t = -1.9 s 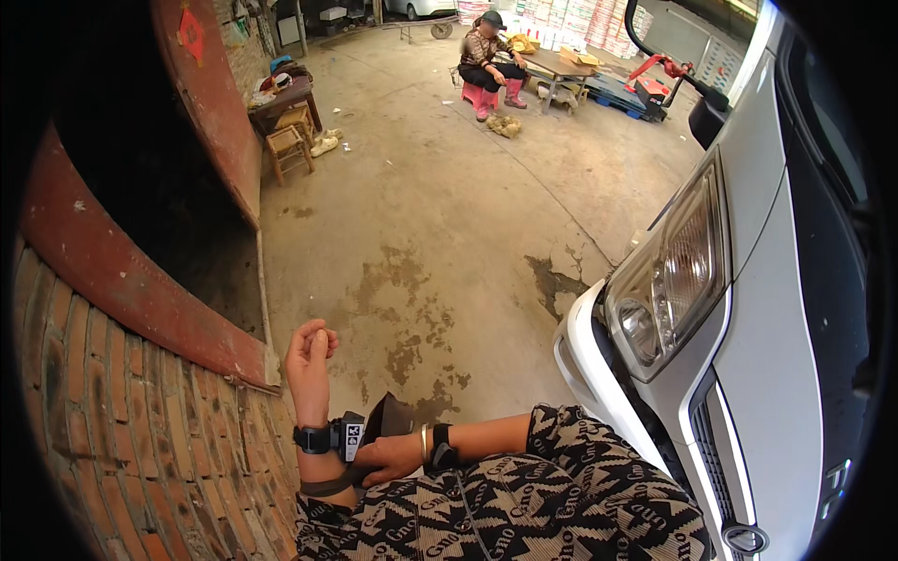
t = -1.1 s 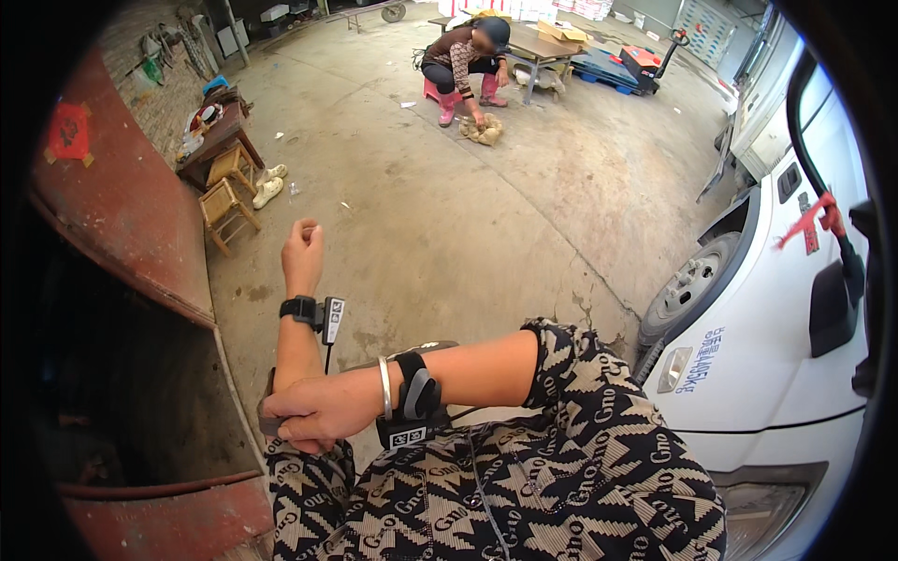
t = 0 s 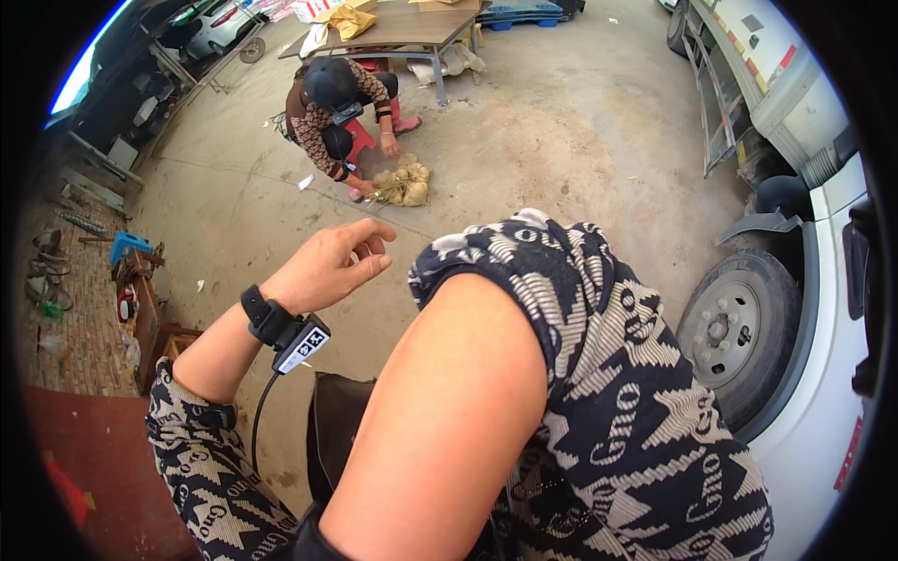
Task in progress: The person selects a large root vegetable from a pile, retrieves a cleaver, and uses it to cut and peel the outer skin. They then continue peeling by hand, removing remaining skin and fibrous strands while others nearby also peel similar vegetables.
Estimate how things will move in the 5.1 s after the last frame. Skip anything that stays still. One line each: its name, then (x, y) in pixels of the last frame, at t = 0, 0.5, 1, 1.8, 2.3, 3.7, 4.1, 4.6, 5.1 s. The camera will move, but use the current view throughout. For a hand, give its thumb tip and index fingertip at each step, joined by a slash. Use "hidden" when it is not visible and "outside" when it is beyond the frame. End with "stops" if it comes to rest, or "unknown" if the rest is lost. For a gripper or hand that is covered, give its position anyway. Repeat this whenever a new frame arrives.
dark brown tote bag: (334, 428) (339, 344) (384, 342) (433, 209) (495, 149) (417, 119) (440, 60) outside outside
left hand: (383, 262)/(384, 243) (348, 176)/(358, 178) (364, 179)/(372, 186) (289, 98)/(289, 107) (239, 49)/(230, 62) (373, 81)/(374, 87) (414, 53)/(409, 58) outside (415, 69)/(404, 77)
right hand: outside (402, 153)/(388, 155) (511, 166)/(516, 170) (433, 104)/(434, 110) (418, 12)/(391, 16) (411, 40)/(410, 47) (421, 14)/(422, 20) outside outside

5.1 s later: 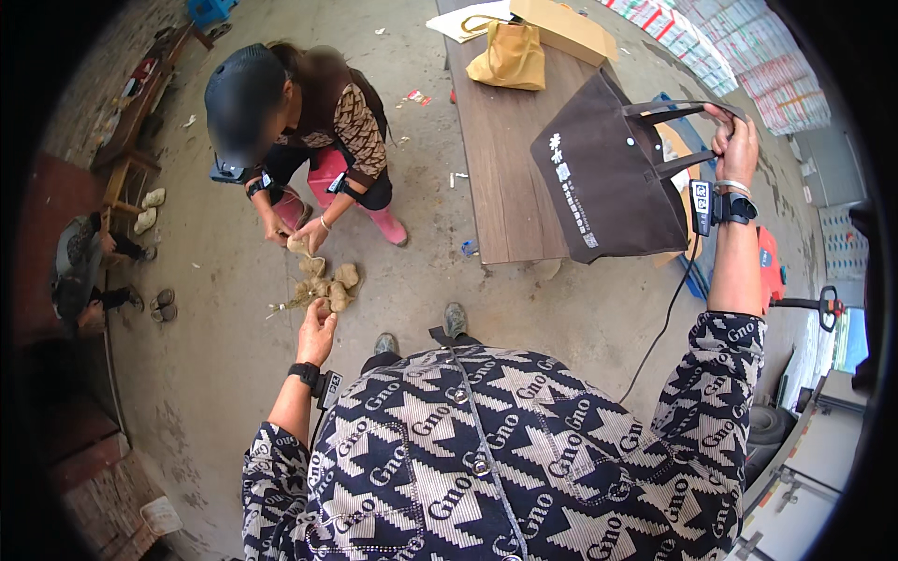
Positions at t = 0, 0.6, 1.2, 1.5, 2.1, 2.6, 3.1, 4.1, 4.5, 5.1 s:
tied bunch of jicama roots: (327, 288) (327, 288) (327, 288) (327, 288) (327, 288) (327, 288) (328, 277) (340, 284) stops
left hand: (333, 316)/(321, 299) (384, 408)/(374, 408) (333, 385)/(332, 383) (314, 396)/(313, 395) (285, 342)/(274, 334) (296, 306)/(290, 293) (329, 298)/(328, 302) (324, 302)/(323, 294) (333, 308)/(334, 308) (334, 295)/(335, 296)
right hand: (736, 112)/(725, 106) (714, 162)/(723, 180) (696, 193)/(725, 204) (458, 327)/(462, 315) (389, 338)/(398, 343) (360, 372)/(362, 377) (350, 295)/(355, 308) (332, 301)/(339, 303) (339, 303)/(349, 306) (360, 294)/(366, 298)

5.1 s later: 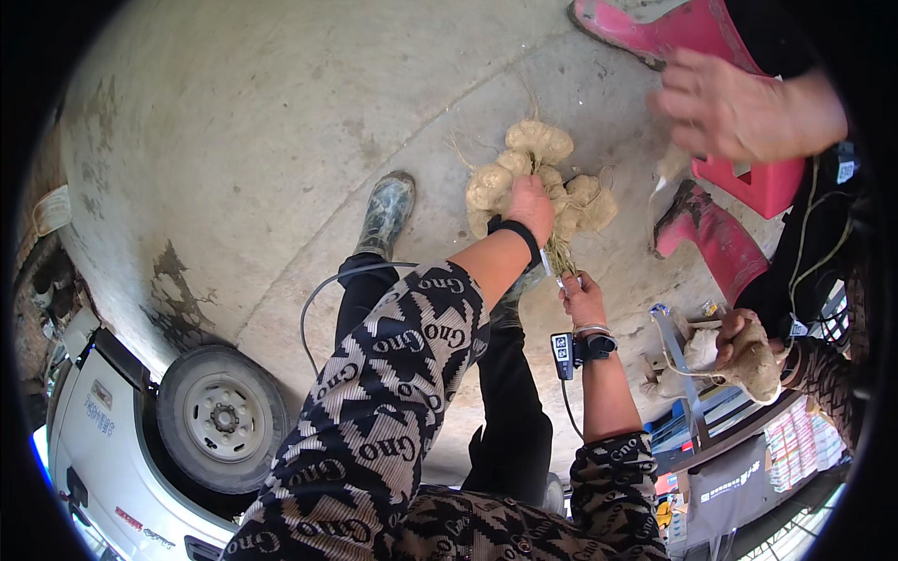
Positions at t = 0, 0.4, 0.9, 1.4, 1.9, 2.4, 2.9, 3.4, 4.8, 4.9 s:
tied bunch of jicama roots: (540, 189) (536, 184) (536, 196) (527, 188) (533, 186) (533, 184) (533, 184) (519, 176) (516, 186) (516, 186)
large tan jicama root: hidden hidden (547, 225) (542, 224) (527, 256) (533, 264) (494, 254) (478, 255) (477, 265) (478, 265)
left hand: (531, 219)/(526, 212) (516, 207)/(510, 204) (508, 175)/(512, 166) (538, 243)/(535, 251) (491, 193)/(505, 199) (519, 247)/(507, 253) (506, 227)/(491, 234) (492, 230)/(491, 237) (475, 240)/(467, 249) (476, 239)/(468, 248)
right hand: (563, 272)/(560, 282) (564, 270)/(557, 273) (545, 253)/(563, 245) (534, 230)/(546, 216) (544, 259)/(544, 252) (528, 270)/(549, 267) (564, 264)/(568, 260) (537, 197)/(544, 191) (530, 258)/(553, 232) (519, 254)/(537, 225)

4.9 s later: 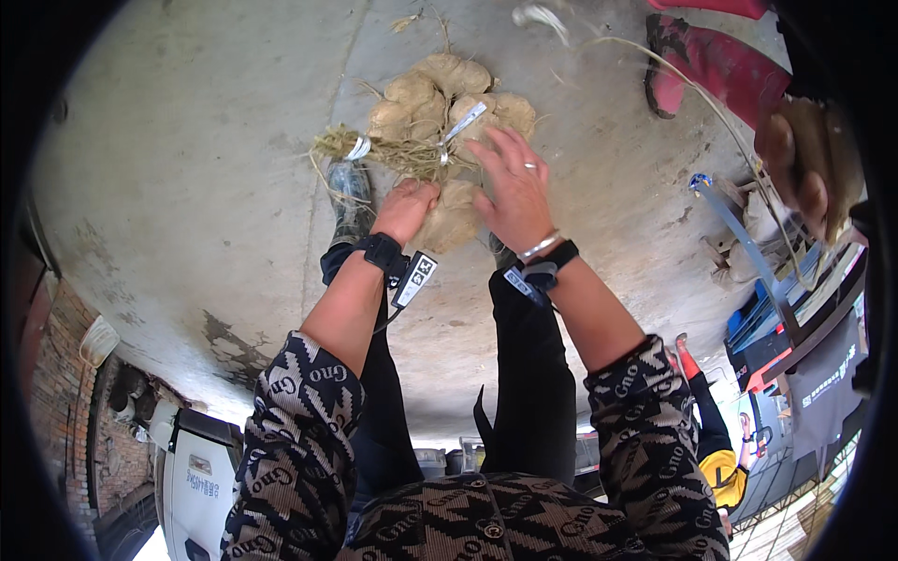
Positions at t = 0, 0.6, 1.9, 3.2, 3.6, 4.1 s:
tied bunch of jicama roots: (438, 115) (420, 122) (478, 127) stops
left hand: (435, 191)/(432, 203) (422, 206)/(425, 211) unknown
right hand: (483, 186)/(484, 145) (442, 143)/(432, 128) unknown

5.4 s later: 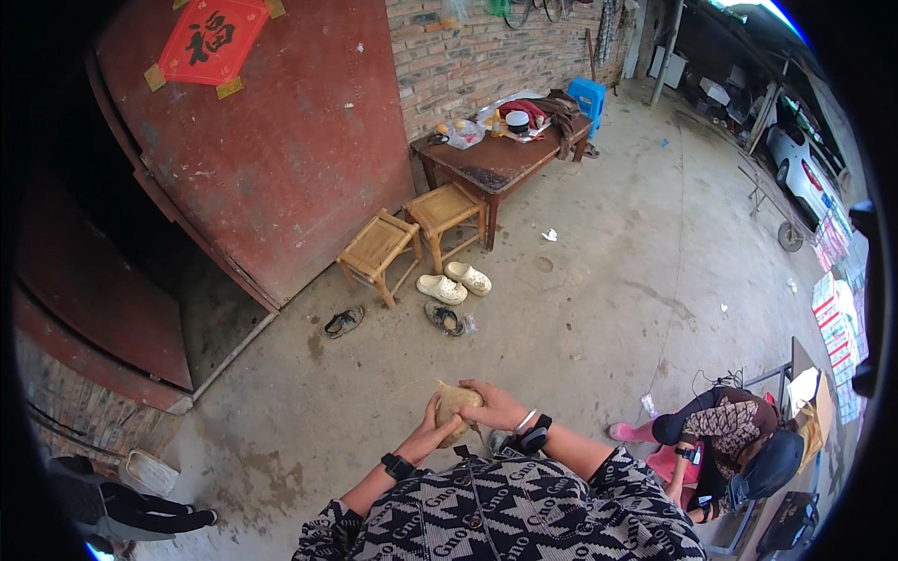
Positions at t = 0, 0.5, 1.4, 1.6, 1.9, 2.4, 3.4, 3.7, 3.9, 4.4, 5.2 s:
large tan jicama root: (457, 410) (507, 359) (543, 305) (569, 352) (550, 462) outside (555, 559) outside outside outside outside
left hand: (457, 415)/(438, 395) (516, 374)/(490, 343) (527, 321)/(544, 276) (562, 330)/(572, 319) (569, 425)/(565, 451) outside (576, 554)/(561, 554) outside/(567, 559) outside/(563, 560) outside outside
right hand: (457, 411)/(462, 385) (515, 362)/(506, 341) (545, 310)/(566, 310) (562, 362)/(600, 369) (526, 471)/(587, 481) outside outside outside outside outside outside

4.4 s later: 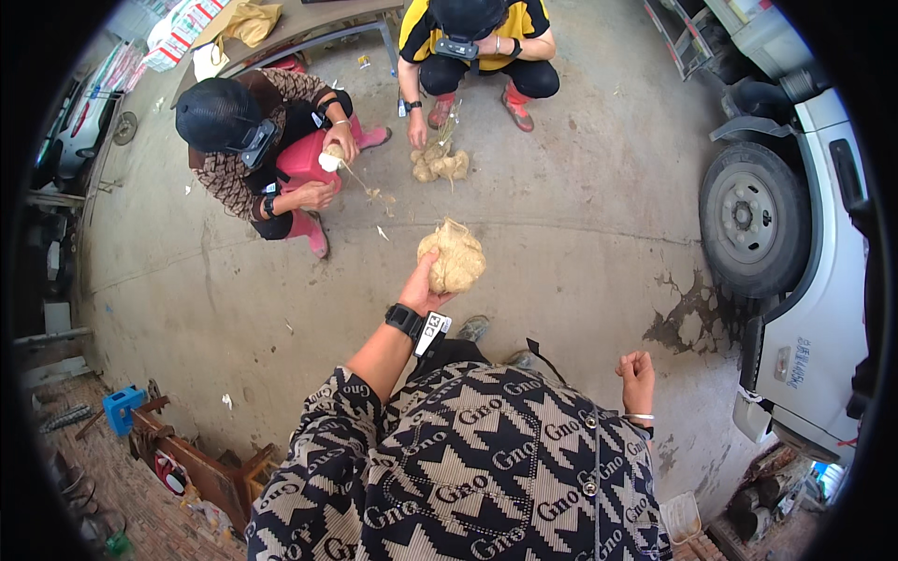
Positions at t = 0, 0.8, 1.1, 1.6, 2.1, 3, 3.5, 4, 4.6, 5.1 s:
large tan jicama root: (452, 258) (446, 275) (448, 275) (459, 291) (616, 381) (703, 510) (715, 491) (724, 485) (743, 467) (746, 463)
left hand: (433, 251)/(445, 251) (431, 265)/(443, 266) (433, 267)/(442, 266) (453, 274)/(462, 280) (623, 365)/(621, 369) (723, 499)/(707, 506) (729, 481)/(717, 484) (738, 480)/(726, 476) (752, 462)/(742, 461) (755, 458)/(746, 456)
right hand: (623, 359)/(626, 363) (619, 357)/(622, 365) (645, 356)/(637, 371) (614, 419)/(627, 412) (623, 486)/(624, 474) (702, 498)/(706, 494) (675, 516)/(671, 519) (667, 549)/(663, 551) outside (706, 549)/(704, 547)

